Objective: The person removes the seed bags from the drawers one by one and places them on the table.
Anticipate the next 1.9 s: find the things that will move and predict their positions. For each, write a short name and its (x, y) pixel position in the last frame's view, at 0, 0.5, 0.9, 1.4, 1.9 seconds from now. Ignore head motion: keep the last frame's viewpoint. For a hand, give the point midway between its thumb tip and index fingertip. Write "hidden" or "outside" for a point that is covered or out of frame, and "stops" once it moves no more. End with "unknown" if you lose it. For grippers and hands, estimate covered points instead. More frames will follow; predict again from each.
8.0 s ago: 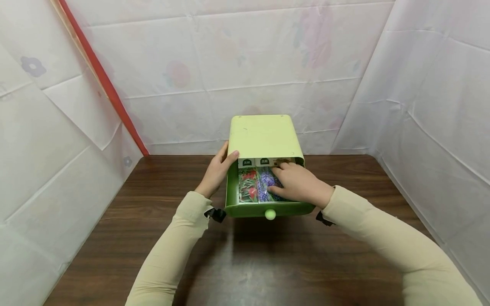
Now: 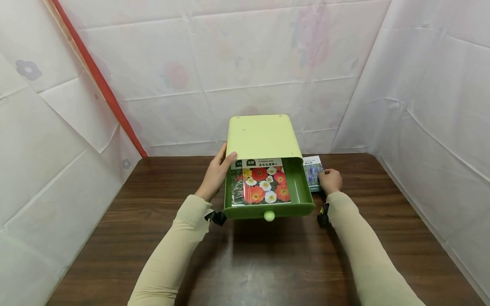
right hand: (317, 174) (316, 181) (315, 179) (315, 153) (296, 139)

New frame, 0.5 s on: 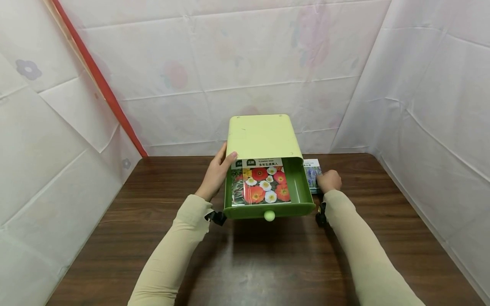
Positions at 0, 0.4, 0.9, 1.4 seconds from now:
right hand: (316, 181) (315, 179) (315, 153) (296, 138)

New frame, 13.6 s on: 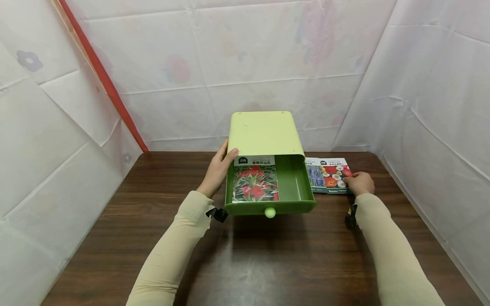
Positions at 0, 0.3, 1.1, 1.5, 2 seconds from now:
right hand: (344, 178) (342, 179) (343, 174) (339, 150) unknown

